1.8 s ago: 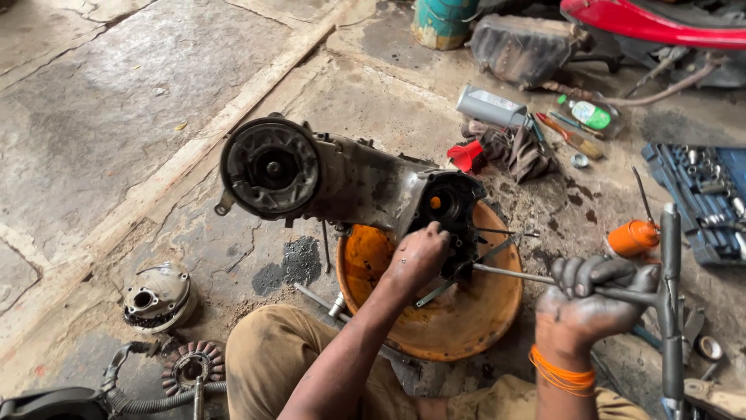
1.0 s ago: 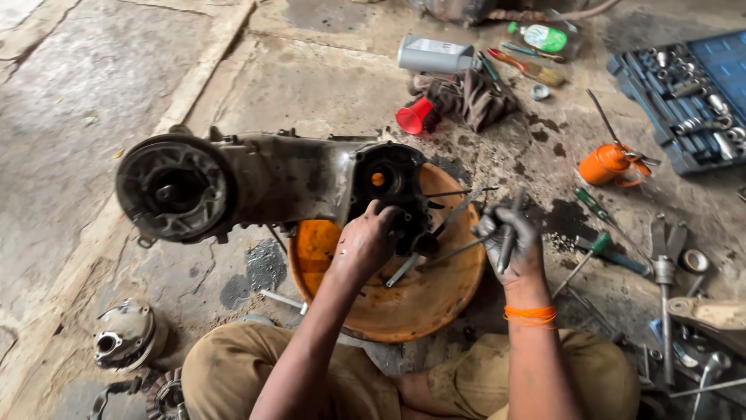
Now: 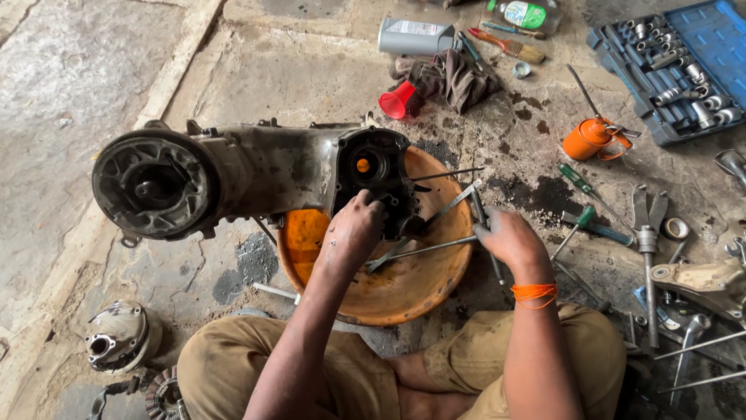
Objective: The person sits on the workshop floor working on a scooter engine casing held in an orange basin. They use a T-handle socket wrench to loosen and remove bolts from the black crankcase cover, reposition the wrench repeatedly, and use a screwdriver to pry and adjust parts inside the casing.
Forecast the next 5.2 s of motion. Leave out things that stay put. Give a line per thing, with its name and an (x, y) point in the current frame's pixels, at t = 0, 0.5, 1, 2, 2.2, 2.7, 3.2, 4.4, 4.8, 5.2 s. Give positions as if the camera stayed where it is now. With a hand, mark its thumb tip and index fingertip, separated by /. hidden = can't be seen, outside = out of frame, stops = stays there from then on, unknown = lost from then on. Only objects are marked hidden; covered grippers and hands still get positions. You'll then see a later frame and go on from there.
T-handle socket wrench: (449, 244) (428, 245) stops
left hand: (380, 216)/(377, 208) (380, 212)/(370, 210) (366, 217)/(366, 206) (368, 207)/(375, 204) (357, 189)/(357, 173) (352, 180)/(336, 155) (352, 179)/(334, 154) stops
right hand: (476, 226)/(485, 219) (435, 205)/(443, 200) (373, 216)/(381, 214) (381, 209)/(382, 197) (378, 187)/(375, 175) (363, 141)/(364, 133) (355, 139)/(356, 132) (355, 131)/(377, 135) (382, 141)/(405, 146) (495, 237)/(510, 237)

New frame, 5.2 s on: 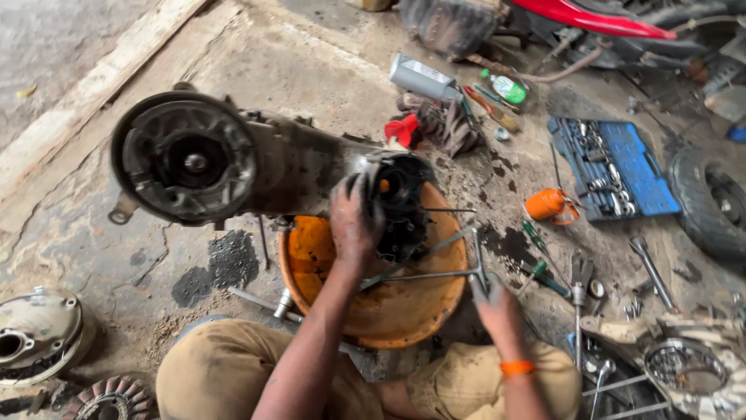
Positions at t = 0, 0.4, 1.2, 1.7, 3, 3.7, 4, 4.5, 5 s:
T-handle socket wrench: (445, 274) (453, 293) outside outside (622, 177) (611, 152) (675, 112) (659, 153) (688, 121)
left hand: (372, 198)/(363, 171) (369, 205)/(359, 177) (387, 327)/(389, 305) (389, 328)/(392, 309) (394, 286)/(394, 273) (501, 221)/(518, 162) (526, 222)/(536, 171) (530, 222)/(517, 196) (537, 200)/(520, 186)
right hand: (472, 279)/(481, 281) (469, 277)/(472, 279) (458, 335)/(464, 328) (534, 404)/(541, 392) (567, 207)/(577, 193) (592, 162)/(545, 194) (559, 271)/(549, 225) (579, 257)/(584, 233) (588, 277)/(558, 228)

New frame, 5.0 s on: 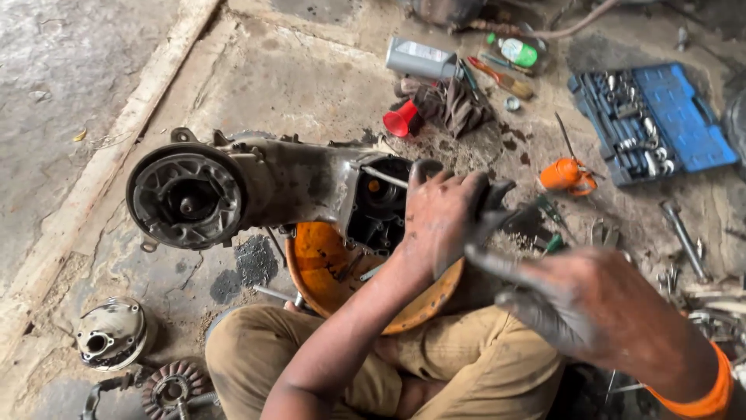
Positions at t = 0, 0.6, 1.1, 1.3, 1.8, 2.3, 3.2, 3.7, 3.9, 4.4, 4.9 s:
T-handle socket wrench: (478, 210) (481, 212) (479, 205) (483, 206) (479, 206) (487, 214) (475, 216) (477, 211) (476, 205) (489, 215) (445, 214)
left hand: (495, 205)/(479, 192) (490, 208)/(476, 199) (495, 199)/(476, 200) (489, 201)/(475, 197) (490, 199)/(473, 192) (486, 208)/(470, 199) (481, 190)/(460, 203) (482, 252)/(474, 193) (484, 227)/(473, 182) (490, 212)/(503, 193) (480, 218)/(466, 197)
right hand: (506, 292)/(489, 244) (501, 292)/(486, 242) (510, 261)/(508, 231) (506, 261)/(501, 201) (499, 284)/(480, 240) (512, 234)/(519, 208) (508, 261)/(494, 222) (482, 241)/(494, 206) (482, 233)/(493, 200) (456, 224)/(454, 217) (426, 238)/(427, 233)

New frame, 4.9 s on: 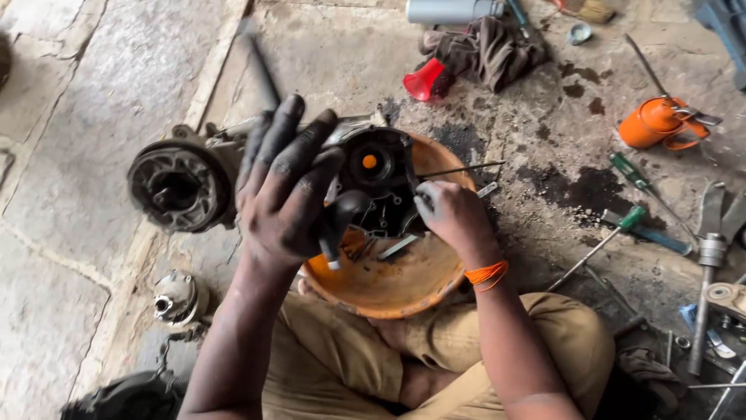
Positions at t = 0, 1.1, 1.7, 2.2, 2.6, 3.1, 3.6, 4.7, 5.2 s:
T-handle socket wrench: (297, 163) (390, 142) (460, 195) (476, 207) (466, 211) (489, 222) (450, 237) (453, 255) (443, 254)
long steel bolt: hidden hidden hidden hidden hidden hidden (224, 297) (415, 194) (415, 186)
left hand: (352, 166)/(334, 142) (498, 183)/(482, 165) (212, 323)/(194, 315) (266, 308)/(265, 299) (289, 291)/(288, 289) (280, 273)/(278, 275) (199, 302)/(201, 301) (409, 193)/(420, 187) (406, 187)/(416, 180)
right hand: (416, 198)/(420, 192) (364, 224)/(359, 181) (512, 210)/(493, 196) (546, 216)/(531, 208) (524, 221)/(511, 210) (549, 231)/(527, 233) (511, 247)/(488, 253) (481, 240)/(467, 253) (454, 240)/(446, 255)

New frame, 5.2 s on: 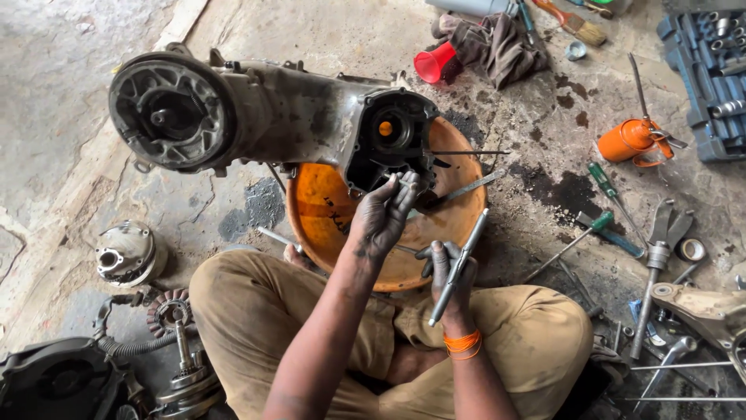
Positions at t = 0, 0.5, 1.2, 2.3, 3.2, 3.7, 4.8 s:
T-handle socket wrench: (422, 253) (422, 252) (422, 250) (451, 256) (454, 257) (463, 253) (465, 253)
long steel bolt: (400, 181) (395, 181) (397, 181) (426, 191) (437, 194) (445, 182) (445, 176)
left hand: (391, 180)/(402, 175) (384, 175)/(402, 168) (387, 169)/(391, 180) (416, 185)/(427, 176) (426, 186)/(441, 179) (433, 175)/(448, 168) (435, 172)/(445, 171)
right hand: (436, 241)/(424, 255) (439, 240)/(427, 255) (440, 238)/(425, 252) (434, 235)/(429, 256) (439, 233)/(437, 257) (450, 229)/(440, 251) (451, 229)/(436, 246)

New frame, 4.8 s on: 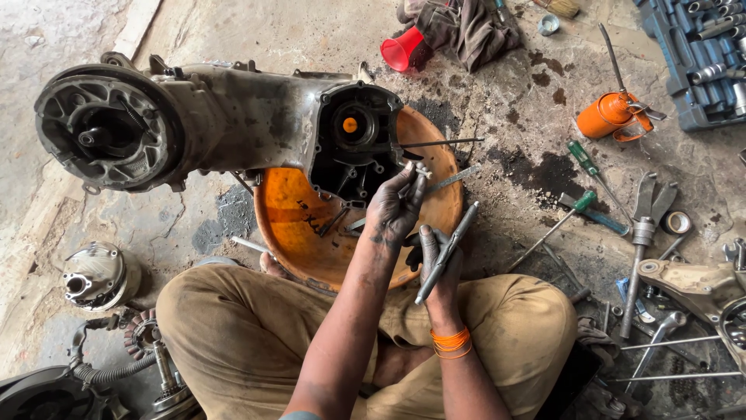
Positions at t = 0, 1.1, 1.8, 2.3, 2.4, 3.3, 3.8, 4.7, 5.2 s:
T-handle socket wrench: (441, 251) (439, 250) (439, 250) (444, 237) (435, 241) (564, 252) (566, 232) (585, 226) (568, 218)
long steel bolt: (417, 170) (417, 172) (418, 171) (419, 168) (417, 166) (435, 170) (439, 171) (437, 167) (440, 164)
left hand: (407, 167)/(417, 165) (404, 162)/(419, 163) (406, 161)/(414, 160) (409, 159)/(418, 157) (405, 150)/(414, 153) (447, 185)/(474, 177) (452, 176)/(474, 171) (450, 173)/(478, 169) (458, 171)/(488, 167)
right hand: (425, 227)/(412, 245) (423, 226)/(411, 244) (423, 226)/(410, 244) (438, 226)/(448, 211) (455, 233)/(458, 212) outside outside/(701, 301) outside (642, 251)/outside

